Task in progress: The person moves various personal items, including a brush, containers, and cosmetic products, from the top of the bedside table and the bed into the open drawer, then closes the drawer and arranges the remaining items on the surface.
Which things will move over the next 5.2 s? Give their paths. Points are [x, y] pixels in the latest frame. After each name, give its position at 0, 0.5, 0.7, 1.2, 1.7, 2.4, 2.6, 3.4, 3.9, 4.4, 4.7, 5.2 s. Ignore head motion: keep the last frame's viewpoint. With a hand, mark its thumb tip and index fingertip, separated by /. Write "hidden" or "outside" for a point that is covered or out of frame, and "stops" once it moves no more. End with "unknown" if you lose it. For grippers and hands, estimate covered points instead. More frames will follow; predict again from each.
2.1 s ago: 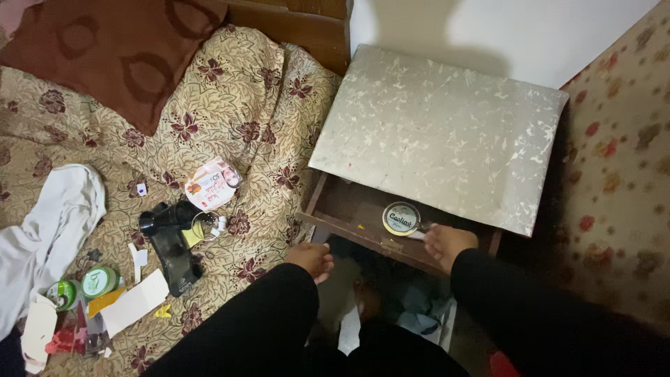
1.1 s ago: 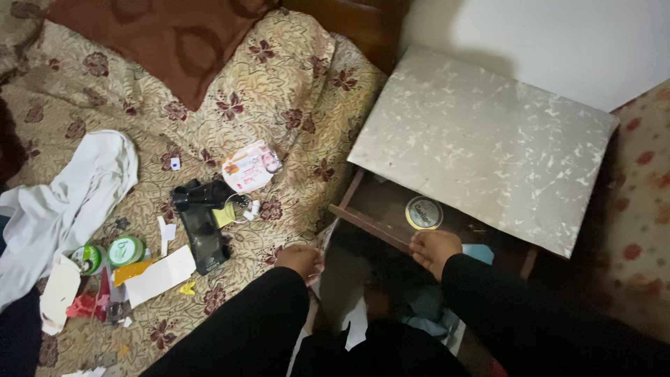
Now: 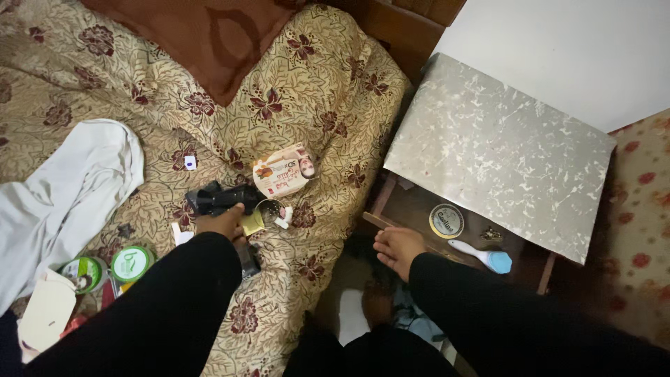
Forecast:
black goblet-shaped holder: [227, 198] [235, 206] [234, 206] [229, 201] [234, 212] [239, 225] [247, 228] [309, 230] [339, 233] [354, 231] [383, 233] [418, 246]
left hand: [241, 206]/[237, 217] [218, 197]/[218, 213] [214, 197]/[215, 210] [208, 185]/[209, 205] [233, 231]/[222, 205] [225, 225]/[228, 234] [239, 229]/[242, 239] [327, 230]/[320, 237] [373, 233]/[358, 237] [389, 225]/[373, 231] [423, 225]/[411, 224] [448, 228]/[436, 235]
right hand: [383, 235]/[384, 227] [348, 228]/[354, 218] [348, 227]/[352, 216] [355, 226]/[356, 223] [361, 235]/[357, 224] [391, 236]/[384, 233] [404, 238]/[395, 232] [467, 236]/[456, 229] [499, 245]/[491, 237] [501, 244]/[491, 239] [500, 237]/[482, 240] [496, 237]/[477, 239]

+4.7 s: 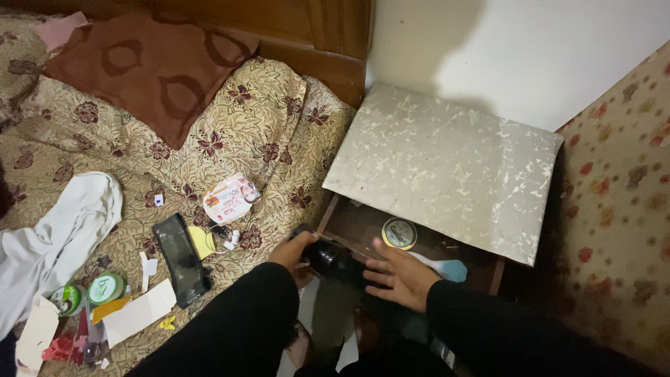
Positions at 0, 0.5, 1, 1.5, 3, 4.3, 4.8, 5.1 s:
black goblet-shaped holder: [321, 253] [363, 257] [385, 257] [403, 250] [395, 237] [432, 217] [454, 197] [471, 172]
left hand: [313, 237]/[312, 238] [345, 239]/[341, 248] [364, 253]/[358, 251] [348, 245]/[347, 244] [340, 254]/[341, 254] [390, 231]/[390, 231] [413, 205]/[413, 202] [425, 188]/[425, 189]
right hand: [380, 243]/[381, 250] [364, 242]/[360, 246] [381, 244]/[378, 252] [398, 243]/[405, 254] [396, 243]/[394, 241] [427, 218]/[426, 230] [450, 203]/[439, 214] [461, 185]/[447, 196]

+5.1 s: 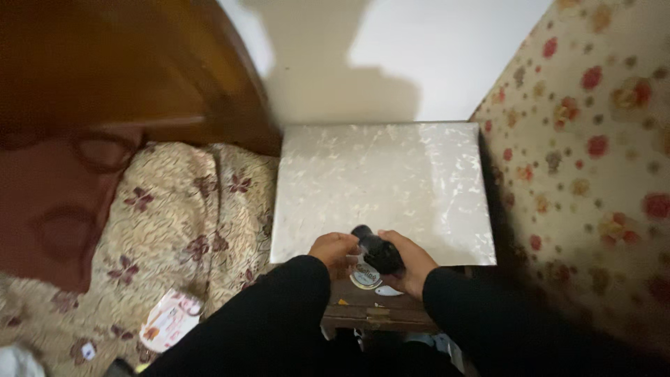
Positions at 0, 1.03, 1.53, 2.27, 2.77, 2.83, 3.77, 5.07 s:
black goblet-shaped holder: [377, 249] [406, 165] [453, 135] [479, 121] [460, 131] stops
left hand: [357, 241]/[358, 239] [408, 165]/[405, 147] [397, 168]/[398, 153] [363, 178]/[362, 166] [358, 188]/[358, 179] [357, 190]/[356, 183] [340, 234]/[342, 235] [249, 349]/[252, 346]
right hand: [386, 233]/[380, 245] [437, 147]/[421, 154] [478, 124]/[472, 124] [495, 110]/[485, 126] [408, 187]/[405, 190] [400, 191]/[397, 193] [384, 232]/[383, 237] [296, 313]/[304, 311]

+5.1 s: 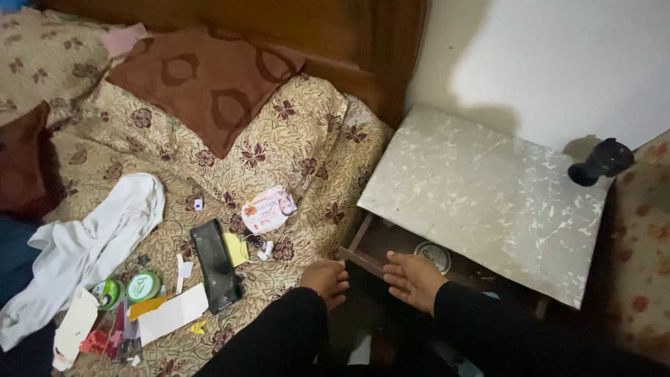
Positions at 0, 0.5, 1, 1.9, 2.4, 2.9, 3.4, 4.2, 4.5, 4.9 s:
green cream jar: [143, 286] [143, 286] [143, 286] [106, 298] [103, 298] [124, 295] [198, 272] [314, 282] [345, 295] [378, 302]
left hand: [342, 263]/[342, 264] [264, 282]/[267, 279] [171, 299]/[174, 305] [105, 289]/[79, 306] [103, 285]/[83, 306] [119, 286]/[107, 310] [189, 277]/[190, 268] [290, 265]/[314, 296] [327, 268]/[346, 306] [358, 275]/[372, 316]
right hand: [392, 254]/[393, 259] [315, 264]/[318, 269] [239, 270]/[242, 279] [235, 267]/[236, 270] [245, 272]/[251, 267] [253, 270]/[254, 271] [273, 282]/[276, 276] [328, 293]/[325, 293] [360, 299]/[353, 299] [395, 313]/[392, 314]

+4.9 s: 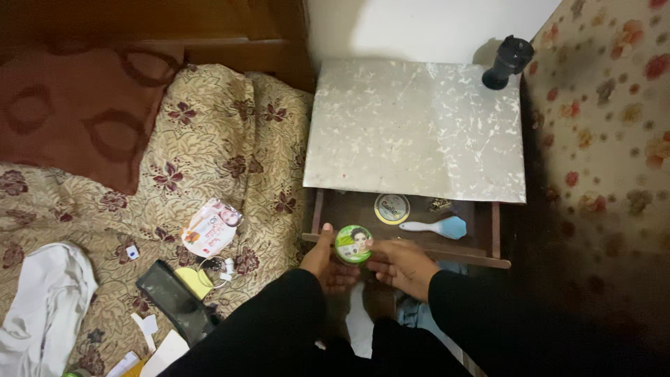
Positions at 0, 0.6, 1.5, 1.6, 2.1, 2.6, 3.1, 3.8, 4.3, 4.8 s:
green cream jar: [354, 244] [383, 234] [356, 223] [351, 222] [338, 223] stops
left hand: [326, 226]/[353, 257] [340, 229]/[353, 252] [323, 223]/[342, 239] [320, 219]/[340, 235] [320, 219]/[339, 233] [303, 231]/[317, 246] [269, 264]/[287, 273] [196, 326]/[219, 328] [140, 352]/[138, 368] outside
right hand: [371, 243]/[369, 246] [399, 233]/[396, 239] [367, 217]/[368, 215] [361, 216]/[363, 215] [346, 219]/[345, 223] [353, 224]/[357, 228] [342, 244]/[335, 240] [273, 295]/[277, 292] [235, 315]/[238, 309] [221, 323]/[225, 317]

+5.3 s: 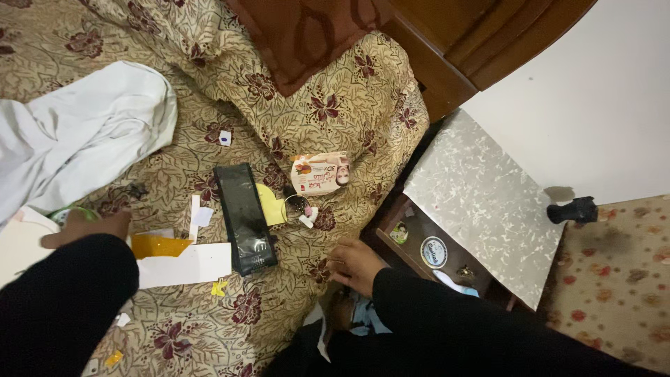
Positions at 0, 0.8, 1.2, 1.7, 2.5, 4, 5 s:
green cream jar with dark rim: [75, 218] [151, 206] [220, 210] [278, 240] [359, 235] [437, 242] [414, 230]
left hand: [136, 212]/[84, 220] [198, 207]/[159, 201] [242, 220]/[198, 205] [300, 256]/[263, 226] [374, 255]/[350, 216] [426, 253]/[415, 243] [408, 251]/[403, 242]
right hand: [331, 252]/[334, 241] [338, 252]/[335, 243] [351, 248]/[348, 241] [362, 260]/[358, 253] [393, 236]/[387, 234] [450, 251]/[445, 251] [429, 238]/[431, 235]

